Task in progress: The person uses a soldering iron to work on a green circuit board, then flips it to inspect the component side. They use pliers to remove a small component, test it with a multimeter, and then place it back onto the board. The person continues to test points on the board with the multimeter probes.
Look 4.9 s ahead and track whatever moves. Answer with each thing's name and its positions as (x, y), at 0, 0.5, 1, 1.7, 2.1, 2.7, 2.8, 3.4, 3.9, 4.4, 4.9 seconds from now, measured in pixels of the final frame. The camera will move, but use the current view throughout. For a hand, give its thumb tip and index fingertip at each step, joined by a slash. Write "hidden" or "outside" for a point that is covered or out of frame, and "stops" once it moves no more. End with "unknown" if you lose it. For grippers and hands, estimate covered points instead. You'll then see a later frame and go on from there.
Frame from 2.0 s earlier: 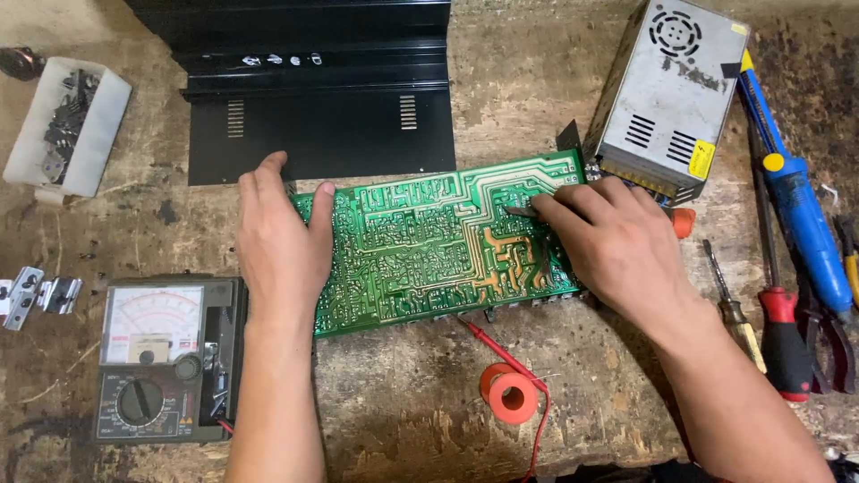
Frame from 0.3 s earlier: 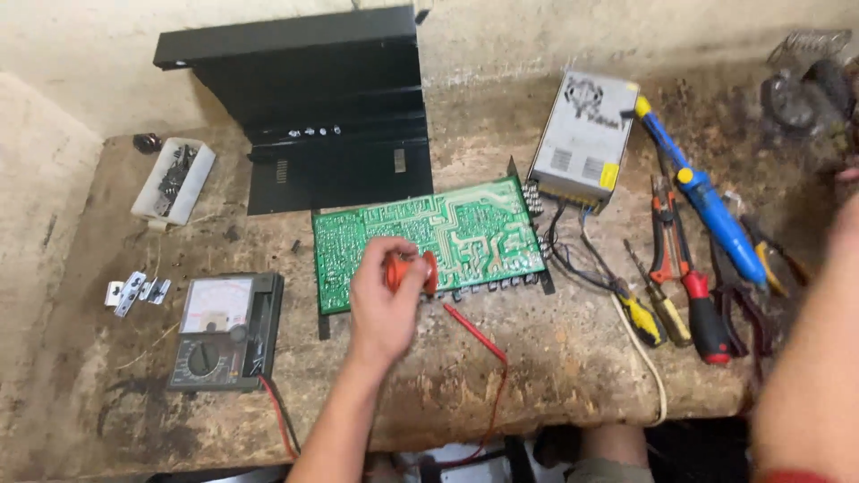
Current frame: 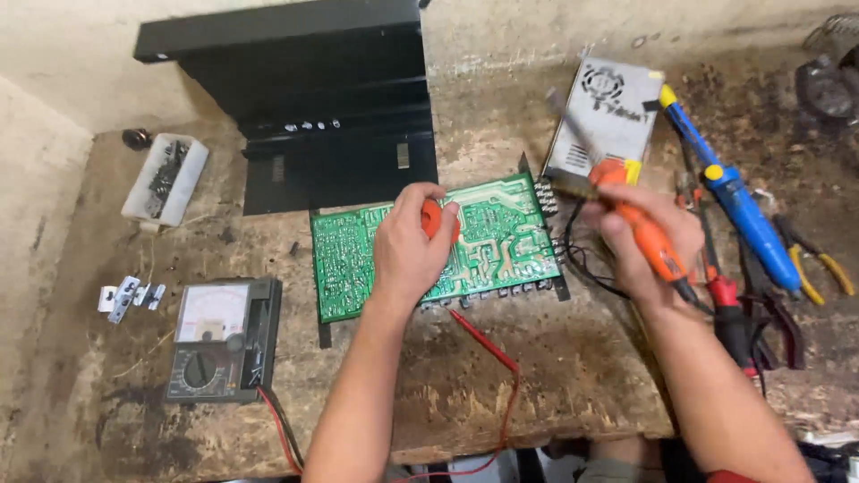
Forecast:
orange solder spool: (438, 221) (447, 223) (454, 234) (448, 218) (449, 218) (455, 225) (454, 224) (276, 232) (279, 233) (269, 244) (273, 247)
orange soldering iron: (628, 208) (579, 261) (561, 263) (546, 264) (545, 264) (551, 263) (560, 262) outside outside outside outside
left hand: (450, 204)/(441, 196) (456, 211)/(456, 212) (453, 218)/(456, 221) (453, 213)/(458, 217) (453, 210)/(459, 214) (444, 213)/(451, 204) (444, 217)/(452, 207) (299, 213)/(269, 222) (320, 215)/(304, 245) (326, 234)/(305, 245) (231, 319)/(234, 278)
right hand: (621, 211)/(614, 184) (584, 276)/(585, 258) (565, 285)/(565, 267) (547, 289)/(548, 269) (545, 290)/(546, 271) (552, 289)/(556, 268) (562, 285)/(567, 266) outside outside (522, 229)/(535, 206) (564, 252)/(587, 227)

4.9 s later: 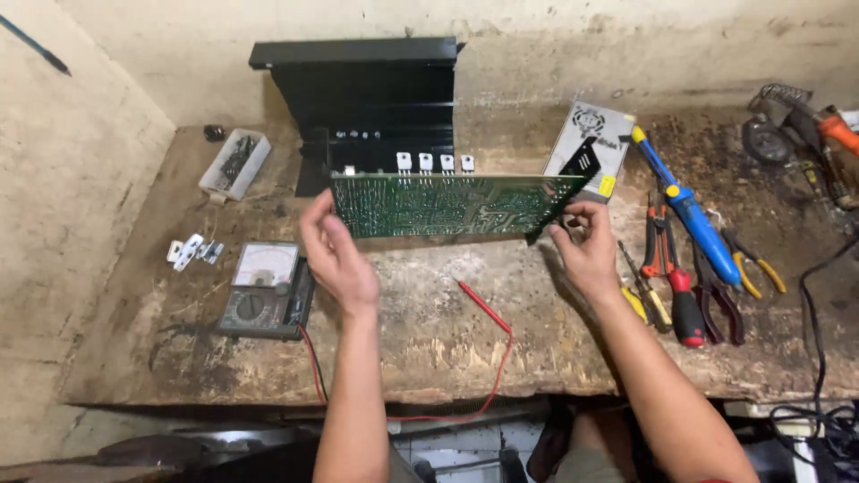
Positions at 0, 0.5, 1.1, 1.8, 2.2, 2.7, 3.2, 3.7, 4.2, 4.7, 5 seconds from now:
green and black circuit board: (454, 204) (471, 292) (449, 277) (453, 273) (453, 272) (456, 271) (457, 252) (472, 175) (477, 180) stops
left hand: (328, 215)/(327, 197) (329, 352)/(333, 327) (348, 337)/(335, 318) (351, 336)/(341, 316) (352, 334)/(343, 314) (358, 331)/(343, 315) (360, 308)/(349, 293) (378, 204)/(370, 198) (410, 251)/(398, 236) (483, 233)/(486, 240) (463, 232)/(467, 233)
right hand: (554, 226)/(571, 206) (639, 317)/(599, 293) (533, 288)/(529, 278) (505, 274)/(504, 278) (508, 279)/(501, 282) (526, 246)/(520, 240) (571, 249)/(570, 243) (558, 150)/(559, 148) (478, 263)/(479, 256) (538, 228)/(534, 208) (645, 217)/(667, 202)

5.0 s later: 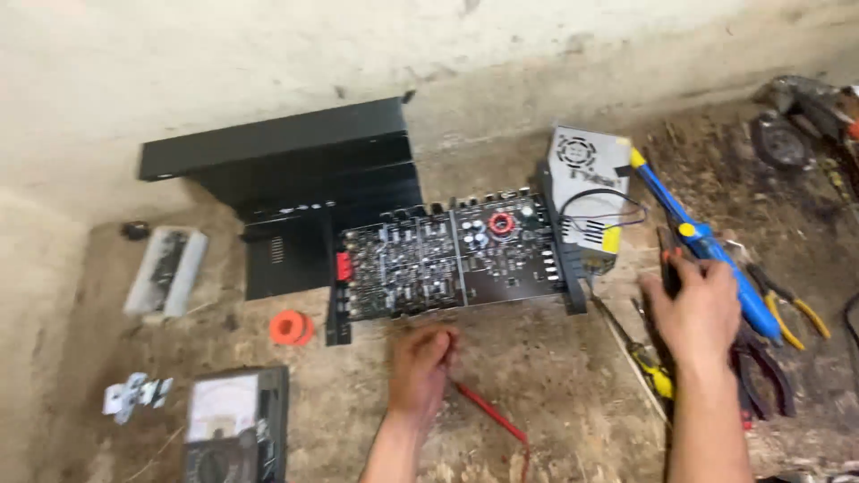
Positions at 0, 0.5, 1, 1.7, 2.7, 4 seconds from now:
orange and black utility knife: (670, 268) (709, 246) (520, 337) (521, 332) (500, 355) (496, 350)
tiny electronic component: hidden (447, 306) (468, 321) (479, 332) (459, 339) (456, 326)
left hand: (447, 331)/(452, 328) (435, 324)/(447, 302) (452, 333)/(462, 314) (476, 337)/(473, 325) (456, 345)/(451, 336) (456, 332)/(452, 323)
right hand: (656, 271)/(678, 248) (709, 273)/(718, 239) (486, 353)/(490, 323) (485, 328)/(495, 318) (472, 354)/(467, 340) (471, 348)/(467, 336)

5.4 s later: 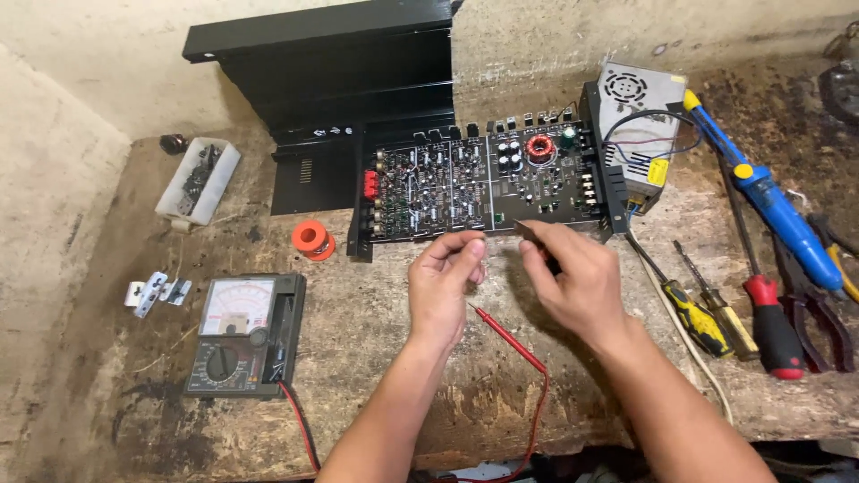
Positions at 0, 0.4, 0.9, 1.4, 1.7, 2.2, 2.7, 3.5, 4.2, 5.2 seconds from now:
orange and black utility knife: (550, 262) (516, 272) (517, 272) (526, 273) (545, 266) (566, 250) (649, 298) (618, 313) stops
dark red-handled needle-nose pliers: (804, 306) (804, 306) (804, 306) (804, 306) (804, 306) (804, 306) (804, 306) (848, 300) (515, 271) (510, 271)
tiny electronic component: (483, 237) (478, 236) (480, 236) (492, 245) (495, 238) (495, 243) (477, 296) (489, 213) (464, 210) (463, 214)
left hand: (480, 243)/(479, 233) (469, 236)/(475, 235) (473, 237)/(477, 238) (488, 246)/(486, 238) (490, 245)/(486, 237) (491, 249)/(489, 241) (476, 302)/(477, 295) (476, 216)/(465, 218) (450, 209)/(446, 200) (449, 210)/(447, 201)
right hand: (517, 246)/(515, 234) (494, 257)/(488, 244) (493, 257)/(487, 245) (501, 257)/(500, 246) (510, 251)/(507, 239) (531, 240)/(532, 225) (660, 296)/(659, 270) (841, 296)/(844, 320) (511, 290)/(504, 289) (509, 296)/(517, 302)

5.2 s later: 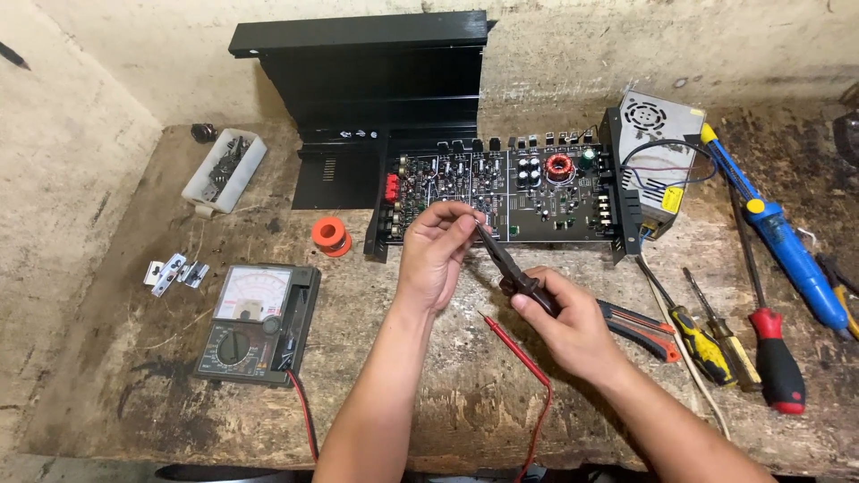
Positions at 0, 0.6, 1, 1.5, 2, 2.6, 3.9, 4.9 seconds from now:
right hand: (518, 304)/(524, 311) (514, 307)/(524, 302) (503, 298)/(506, 293) (507, 296)/(500, 303) (512, 293)/(503, 307) (521, 290)/(510, 304) (528, 288)/(513, 303) (506, 294)/(508, 294)

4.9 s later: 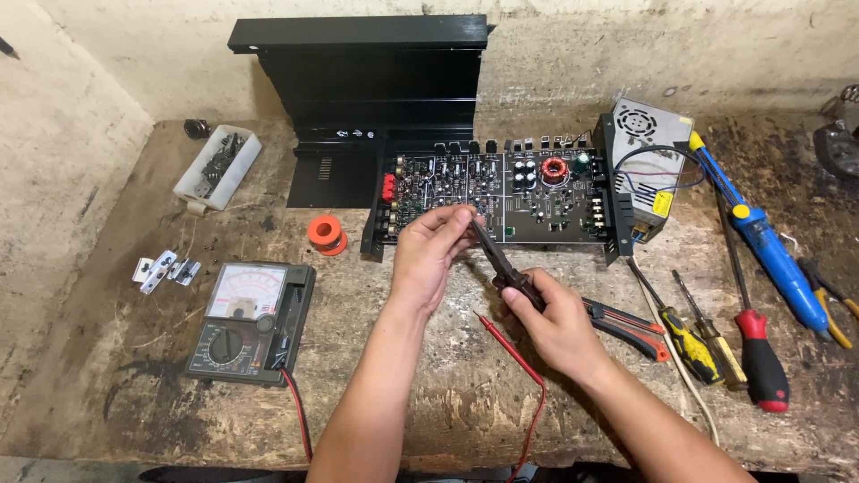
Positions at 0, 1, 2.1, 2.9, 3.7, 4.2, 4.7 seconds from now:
dark red-handled needle-nose pliers: (513, 279) (764, 311) (731, 318) stops
red multimeter probe: (510, 349) (510, 349) outside outside (468, 434) (486, 315) (465, 308)
black multimeter probe: hidden hidden hidden hidden hidden outside (390, 314)
tiny electronic component: (472, 217) hidden hidden hidden hidden (442, 303) (442, 303)
left hand: (465, 213)/(468, 207) (474, 298)/(479, 302) outside/(389, 478) outside outside outside (413, 307)/(409, 294)
right hand: (503, 295)/(504, 296) (747, 305)/(771, 307) outside outside unknown

